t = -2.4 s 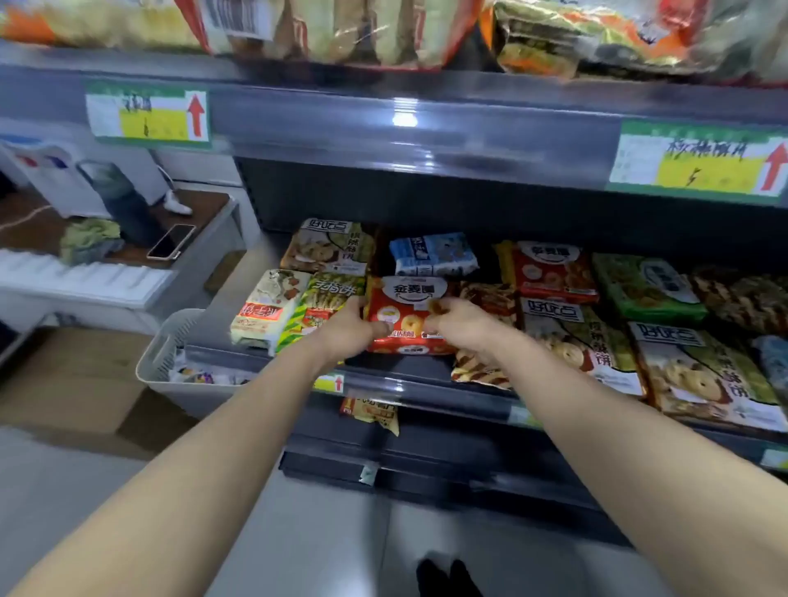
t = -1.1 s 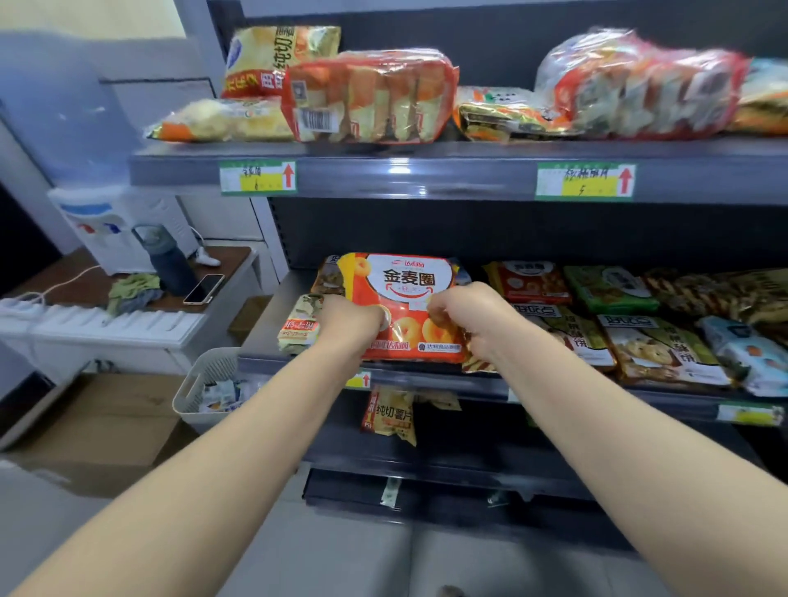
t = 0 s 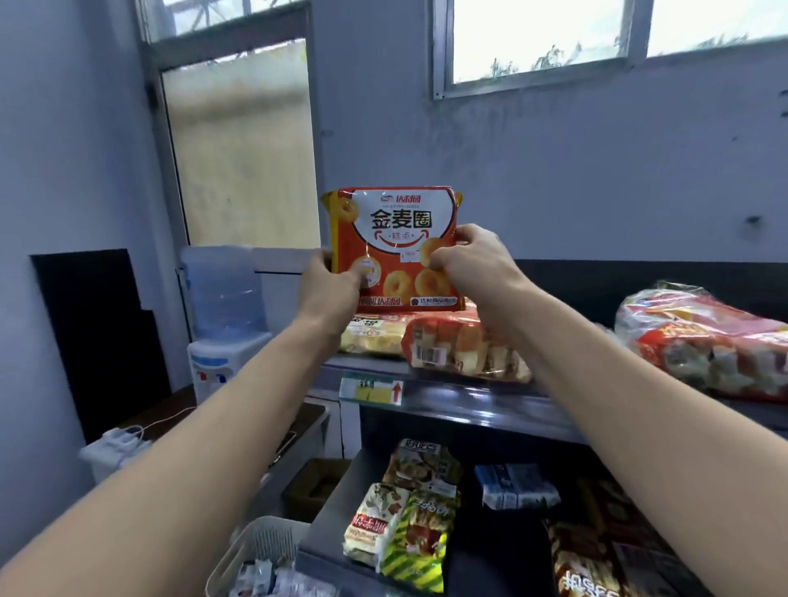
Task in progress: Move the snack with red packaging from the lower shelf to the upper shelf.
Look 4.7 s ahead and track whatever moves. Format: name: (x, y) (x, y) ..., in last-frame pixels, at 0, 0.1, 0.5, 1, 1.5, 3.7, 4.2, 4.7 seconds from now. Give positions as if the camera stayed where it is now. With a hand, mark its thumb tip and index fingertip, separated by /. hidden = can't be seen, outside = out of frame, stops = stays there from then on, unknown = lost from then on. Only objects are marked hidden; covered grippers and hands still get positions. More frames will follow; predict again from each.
red ring-biscuit snack pack: (394, 249) (391, 245) (379, 245) (347, 242) (376, 255) (401, 286) (399, 287) (410, 285)
left hand: (366, 260)/(352, 252) (363, 255)/(353, 248) (356, 260)/(347, 247) (338, 261)/(322, 247) (364, 275)/(357, 263) unknown
right hand: (431, 251)/(431, 239) (426, 253)/(423, 237) (403, 262)/(405, 239) (365, 260)/(377, 233) (395, 270)/(402, 249) (426, 279)/(422, 275) (420, 260)/(419, 265) (394, 282)/(398, 275)

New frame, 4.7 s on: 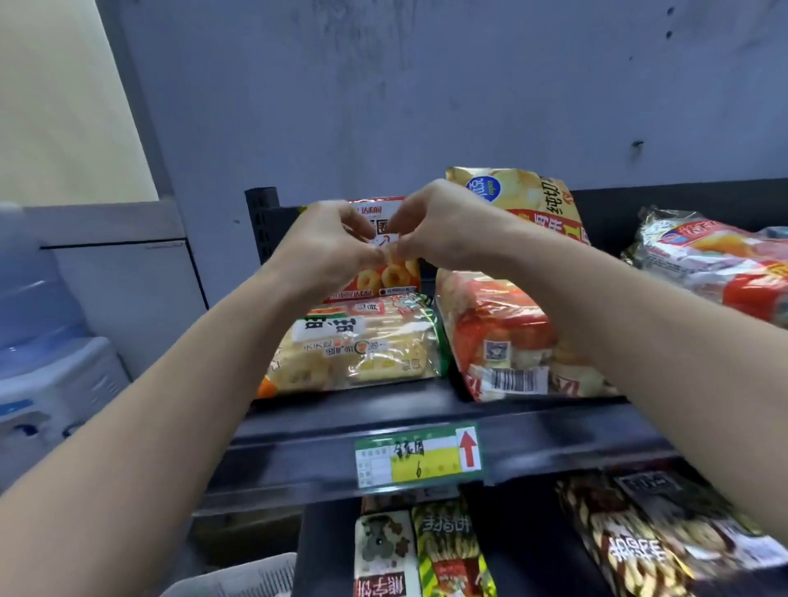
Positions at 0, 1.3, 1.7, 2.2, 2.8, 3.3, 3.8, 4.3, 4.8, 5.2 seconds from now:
red ring-biscuit snack pack: hidden outside (664, 445) (620, 435) (675, 445) outside outside (506, 184) (353, 216) (365, 251)
left hand: (398, 254)/(383, 235) outside/(780, 537) (663, 463)/(647, 462) (614, 451)/(595, 449) (655, 453)/(633, 452) outside outside (427, 247)/(395, 211) (300, 245)/(294, 216) (318, 269)/(315, 253)
right hand: (390, 244)/(386, 231) outside (688, 468)/(684, 451) (637, 437)/(637, 437) (699, 459)/(694, 449) outside outside (564, 238)/(562, 176) (396, 234)/(388, 230) (403, 257)/(399, 262)

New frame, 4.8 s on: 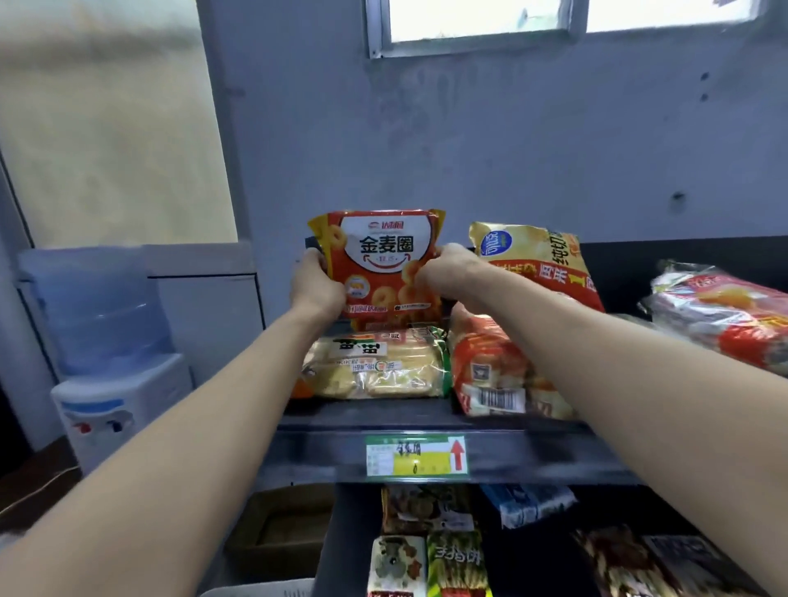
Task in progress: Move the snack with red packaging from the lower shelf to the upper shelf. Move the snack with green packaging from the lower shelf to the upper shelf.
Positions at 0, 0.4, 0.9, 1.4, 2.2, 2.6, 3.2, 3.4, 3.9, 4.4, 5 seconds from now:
red ring-biscuit snack pack: (383, 265) (402, 294) (407, 297) (395, 255) stops
green ring-biscuit snack pack: (766, 509) (766, 509) (766, 509) (766, 509) (766, 509) (766, 509) (766, 509) (767, 504) (747, 503) (749, 477) outside
left hand: (342, 286)/(339, 264) (355, 305)/(354, 293) (363, 321)/(360, 312) (426, 289)/(432, 279) outside outside (775, 528)/(761, 522) (748, 515)/(726, 501) (724, 489)/(663, 456) (719, 472)/(681, 445) outside/(781, 576)
right hand: (415, 280)/(410, 276) (422, 299)/(420, 303) (419, 306)/(417, 308) (463, 296)/(458, 298) outside outside outside outside (777, 525)/(779, 518) (787, 513)/(787, 497) outside

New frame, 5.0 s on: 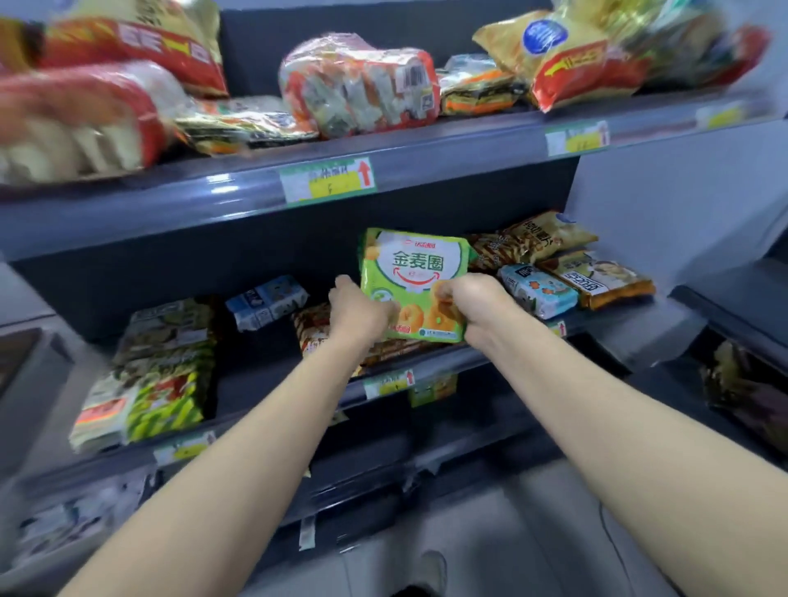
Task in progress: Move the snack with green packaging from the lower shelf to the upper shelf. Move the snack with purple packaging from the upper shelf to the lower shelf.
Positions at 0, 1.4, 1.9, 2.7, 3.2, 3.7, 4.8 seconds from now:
green ring-biscuit snack pack: (415, 286) outside outside outside outside outside hidden
left hand: (395, 304)/(357, 288) outside outside outside outside (217, 136)/(217, 131) (561, 257)/(557, 255)
right hand: (429, 294)/(430, 285) outside outside outside outside (257, 109)/(245, 101) (667, 220)/(647, 215)

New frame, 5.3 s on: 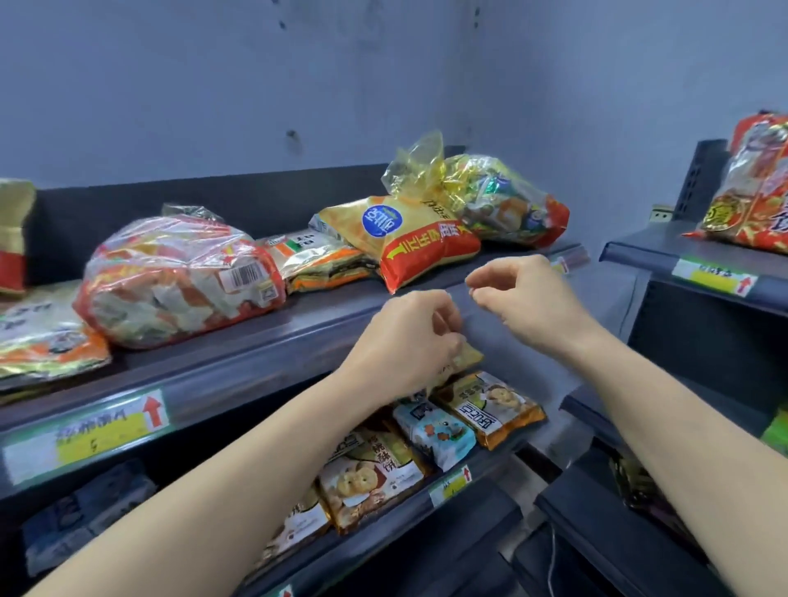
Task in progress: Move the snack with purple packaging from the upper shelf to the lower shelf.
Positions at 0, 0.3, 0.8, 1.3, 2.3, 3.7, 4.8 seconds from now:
purple ring-biscuit snack pack: hidden hidden hidden hidden (446, 193) (433, 86) hidden
clear bag of cakes with gold tied top: (489, 199) (489, 199) (489, 199) (500, 210) (517, 207) (517, 207) hidden
left hand: (464, 333)/(463, 327) (478, 232)/(475, 229) (479, 168)/(472, 157) (452, 151)/(444, 112) (434, 192)/(430, 199) (429, 96)/(397, 70) unknown
right hand: (477, 288)/(460, 280) (504, 213)/(489, 208) (498, 153)/(486, 145) (449, 162)/(446, 165) (437, 179)/(446, 188) (442, 83)/(447, 77) unknown

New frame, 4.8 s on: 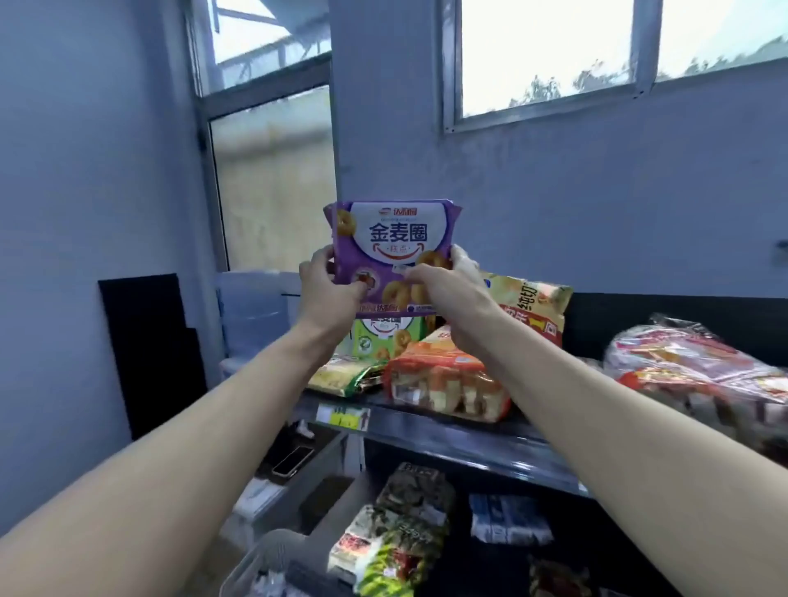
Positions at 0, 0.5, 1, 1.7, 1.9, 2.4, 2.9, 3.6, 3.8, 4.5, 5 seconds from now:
purple ring-biscuit snack pack: (393, 257) (369, 294) (376, 323) (384, 331) (385, 331) (383, 333) (385, 335) (373, 333) stops
left hand: (369, 278)/(348, 249) (342, 305)/(337, 284) (344, 341)/(339, 313) (342, 350)/(344, 311) (345, 355)/(346, 318) (347, 346)/(345, 345) (350, 354)/(344, 349) (333, 345)/(338, 343) (340, 332)/(344, 333) (372, 397)/(381, 398) (517, 594)/outside
right hand: (400, 270)/(420, 251) (358, 304)/(384, 292) (358, 330)/(379, 325) (369, 353)/(417, 322) (362, 357)/(410, 323) (368, 359)/(408, 323) (369, 358)/(402, 326) (354, 344)/(366, 333) (351, 340)/(361, 331) (392, 386)/(377, 390) (564, 573)/(547, 549)

